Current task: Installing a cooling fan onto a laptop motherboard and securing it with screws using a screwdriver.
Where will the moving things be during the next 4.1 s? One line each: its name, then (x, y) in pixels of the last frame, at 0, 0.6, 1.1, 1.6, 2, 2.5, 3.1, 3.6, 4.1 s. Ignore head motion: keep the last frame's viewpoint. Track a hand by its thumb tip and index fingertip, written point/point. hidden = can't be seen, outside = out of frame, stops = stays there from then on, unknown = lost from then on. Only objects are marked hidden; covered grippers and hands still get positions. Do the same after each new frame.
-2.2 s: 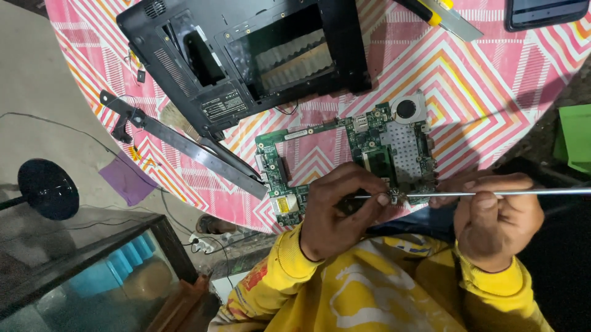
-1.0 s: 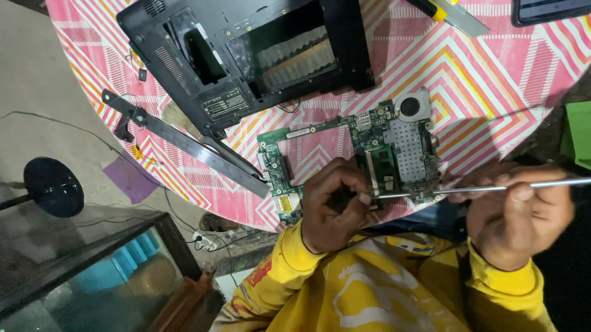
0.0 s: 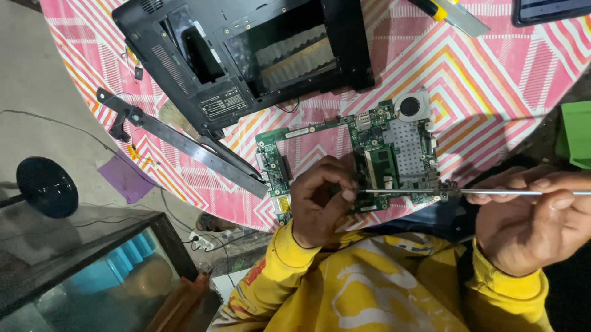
long blue-handled screwdriver with a magnet of screws on its shaft: (517, 193) (521, 194) (548, 194) (565, 214) (556, 229) (545, 224) (537, 228) (552, 234) (541, 234)
left hand: (351, 188)/(352, 189) (357, 193)/(360, 191) (377, 196)/(381, 179) (398, 192)/(410, 165) (395, 193)/(408, 165) (393, 192)/(407, 165) (394, 189)/(403, 166) (408, 213)/(421, 189) (458, 210)/(463, 212)
right hand: (562, 197)/(539, 189) (565, 196)/(540, 192) outside/(571, 187) outside/(585, 223) (580, 281)/(548, 253) (557, 233)/(546, 238) (518, 229)/(527, 226) (493, 214)/(509, 219) (514, 221)/(508, 213)

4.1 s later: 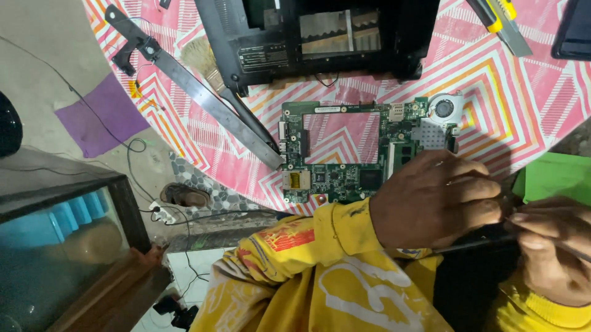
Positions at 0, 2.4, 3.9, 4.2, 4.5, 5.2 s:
long blue-handled screwdriver with a magnet of screws on its shaft: (559, 243) hidden outside outside outside (571, 227)
left hand: (492, 209)/(496, 211) (419, 186)/(432, 158) (490, 208)/(482, 203) (469, 206)/(482, 204) (454, 192)/(456, 197) (419, 181)/(422, 177)

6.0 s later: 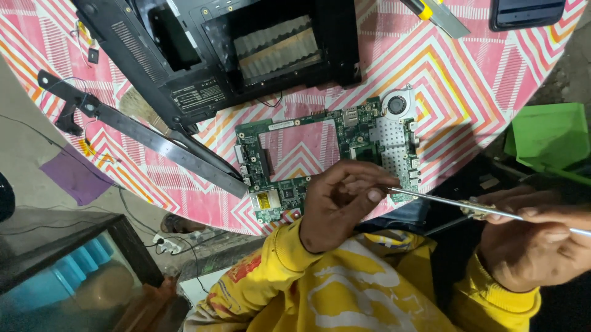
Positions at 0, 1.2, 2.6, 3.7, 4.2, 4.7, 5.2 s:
long blue-handled screwdriver with a magnet of screws on its shaft: (531, 219) (531, 155) outside outside outside (555, 148) (555, 143)
left hand: (377, 191)/(379, 175) (393, 189)/(393, 154) (556, 176)/outside (513, 186)/(569, 149) (535, 176)/(575, 151) (465, 163)/(500, 140) (376, 167)/(385, 146)
right hand: (560, 232)/(530, 215) (512, 150)/(512, 139) (511, 126)/(525, 119) (509, 133)/(524, 133) unknown

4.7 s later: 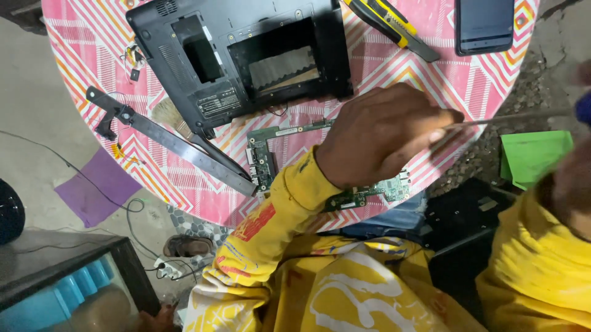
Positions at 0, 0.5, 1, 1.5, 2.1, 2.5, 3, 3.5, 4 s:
long blue-handled screwdriver with a magnet of screws on its shaft: (494, 120) (510, 132) (484, 164) (479, 167) (482, 172) (486, 185) (485, 188) (489, 171) (463, 141)
left hand: (433, 139)/(456, 118) (370, 164)/(376, 145) (384, 186)/(393, 169) (387, 192)/(391, 178) (381, 188)/(383, 188) (366, 182)/(371, 186) (362, 180)/(364, 183) (365, 173)/(367, 154) (371, 182)/(367, 156)

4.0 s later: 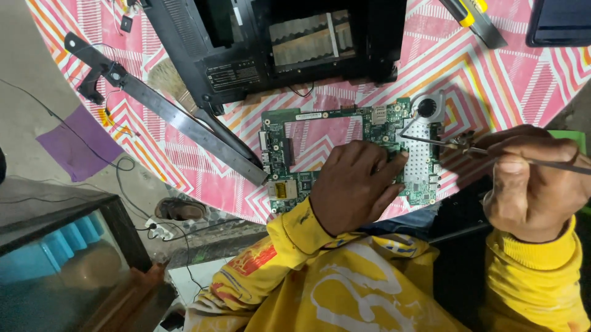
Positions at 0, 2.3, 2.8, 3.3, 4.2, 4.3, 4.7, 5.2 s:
long blue-handled screwdriver with a magnet of screws on its shaft: (531, 161) (494, 155) (522, 186) (535, 207) (543, 190) (541, 175) (531, 156) (526, 153)
left hand: (402, 187)/(403, 158) (381, 172)/(409, 154) (388, 164)/(391, 155) (386, 162)/(388, 147) (385, 181)/(387, 155) (387, 182)/(388, 159) (387, 182)/(386, 159) (386, 180)/(382, 159)
right hand: (511, 162)/(495, 142) (508, 164)/(522, 158) (550, 222)/(558, 200) (577, 223)/(549, 209) outside/(564, 184) (575, 194)/(551, 168) (519, 156)/(524, 142) (514, 152)/(523, 140)

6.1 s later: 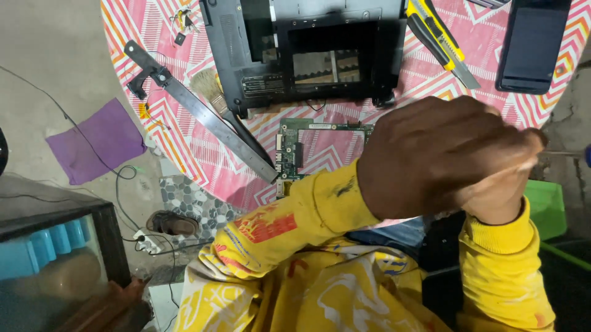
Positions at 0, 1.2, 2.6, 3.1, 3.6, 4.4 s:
long blue-handled screwdriver with a magnet of screws on its shaft: hidden (495, 140) hidden (494, 139) (472, 164) (449, 191)
left hand: (510, 153)/(529, 142) (511, 160)/(532, 129) (389, 184)/(404, 135) (385, 186)/(395, 139) (383, 168)/(394, 139) (366, 199)/(352, 172)
right hand: (461, 154)/(478, 165) (448, 155)/(462, 159) unknown

